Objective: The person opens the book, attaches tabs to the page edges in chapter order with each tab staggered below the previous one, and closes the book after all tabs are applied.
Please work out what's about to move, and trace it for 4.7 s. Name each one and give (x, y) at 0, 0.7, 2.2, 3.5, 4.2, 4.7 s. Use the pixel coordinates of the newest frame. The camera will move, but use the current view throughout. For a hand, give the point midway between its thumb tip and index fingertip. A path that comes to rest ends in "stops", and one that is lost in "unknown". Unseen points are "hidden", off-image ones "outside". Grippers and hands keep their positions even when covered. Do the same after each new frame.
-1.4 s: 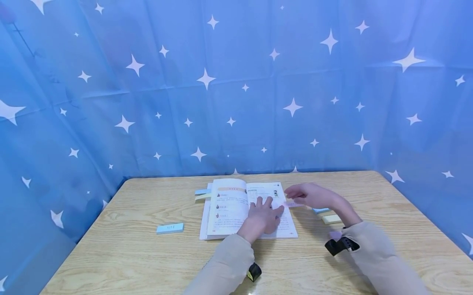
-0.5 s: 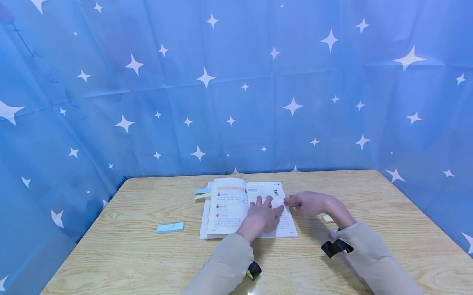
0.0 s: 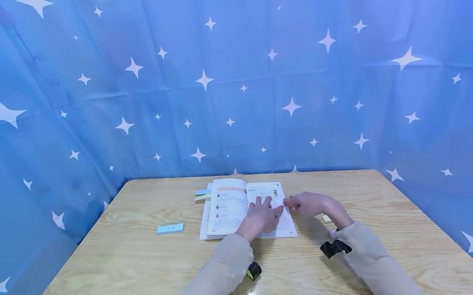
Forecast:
pink sticky tab: hidden hidden (293, 204) (293, 204) (291, 205) (293, 194)
left hand: (288, 213) (285, 215) (271, 222) (238, 229) unknown
right hand: (295, 206) (293, 205) (283, 223) (289, 227) (285, 227) (286, 214)

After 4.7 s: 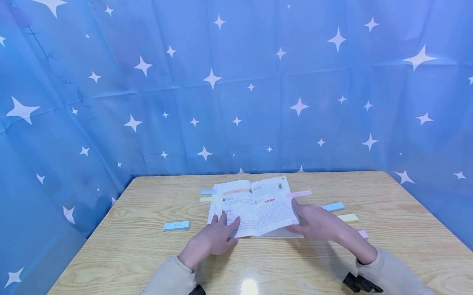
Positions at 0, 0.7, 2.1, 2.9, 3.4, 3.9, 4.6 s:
pink sticky tab: (299, 194) (286, 176) (240, 168) (217, 179) (207, 192) (206, 200) (206, 205)
left hand: (244, 230) (245, 230) (250, 194) (241, 200) (236, 209) (242, 218) (242, 221)
right hand: (293, 214) (285, 202) (256, 213) (255, 222) (253, 224) (254, 223) (254, 212)

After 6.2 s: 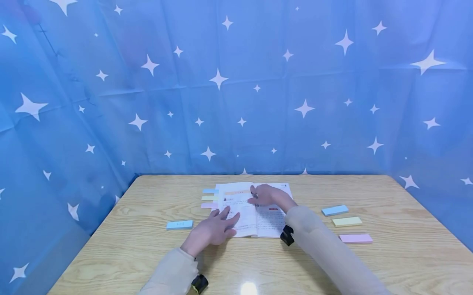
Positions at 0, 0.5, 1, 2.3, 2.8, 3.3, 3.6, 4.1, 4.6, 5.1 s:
right hand: (255, 195) (256, 202) (255, 216) (268, 244) (257, 229) stops

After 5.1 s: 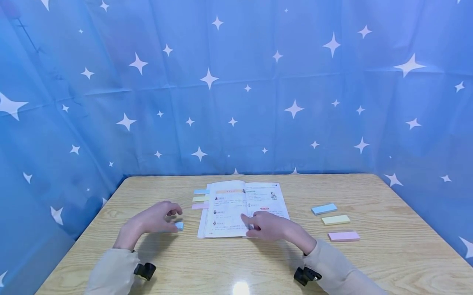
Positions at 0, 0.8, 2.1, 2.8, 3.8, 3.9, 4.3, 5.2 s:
blue sticky note pad: (175, 226) (173, 222) (199, 200) (220, 206) (227, 216) (227, 216) (227, 215) (230, 196)
blue sticky tab with handwriting: (176, 225) (175, 221) (201, 197) (220, 203) (228, 214) (228, 214) (230, 212) (247, 188)
left hand: (186, 224) (178, 226) (206, 203) (225, 208) (234, 216) (234, 216) (233, 216) (234, 199)
right hand: (249, 226) (249, 226) (253, 216) (248, 202) (243, 212) (243, 213) (244, 210) (267, 186)

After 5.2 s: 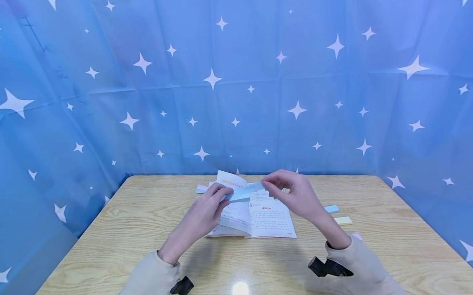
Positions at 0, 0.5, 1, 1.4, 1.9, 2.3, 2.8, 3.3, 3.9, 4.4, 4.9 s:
blue sticky note pad: (236, 196) (248, 194) (268, 200) (286, 208) (311, 220) (328, 236) (348, 248) (358, 256) (360, 262) (354, 260) (354, 260)
blue sticky tab with handwriting: (251, 188) (266, 174) (287, 162) (301, 157) (319, 153) (328, 151) (343, 147) (352, 146) (350, 147) (334, 152) (325, 154)
left hand: (237, 199) (250, 198) (270, 204) (287, 211) (309, 223) (325, 238) (341, 250) (351, 259) (352, 260) (344, 246) (322, 232)
right hand: (270, 186) (288, 172) (308, 162) (323, 157) (340, 153) (350, 153) (365, 150) (373, 150) (369, 152) (354, 154) (343, 159)

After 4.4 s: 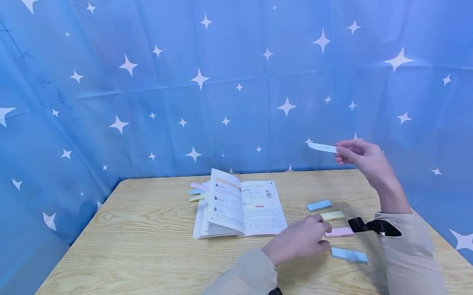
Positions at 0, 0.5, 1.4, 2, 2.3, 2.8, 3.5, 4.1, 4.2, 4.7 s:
blue sticky tab with handwriting: (324, 147) (314, 150) (293, 172) (288, 194) (288, 202) (288, 207) (289, 210) stops
left hand: (335, 240) (313, 228) (283, 217) (276, 217) (278, 218) (279, 220) (281, 219) stops
right hand: (343, 149) (332, 154) (309, 174) (302, 196) (301, 201) (302, 206) (302, 210) (304, 204) (303, 202) (286, 211)

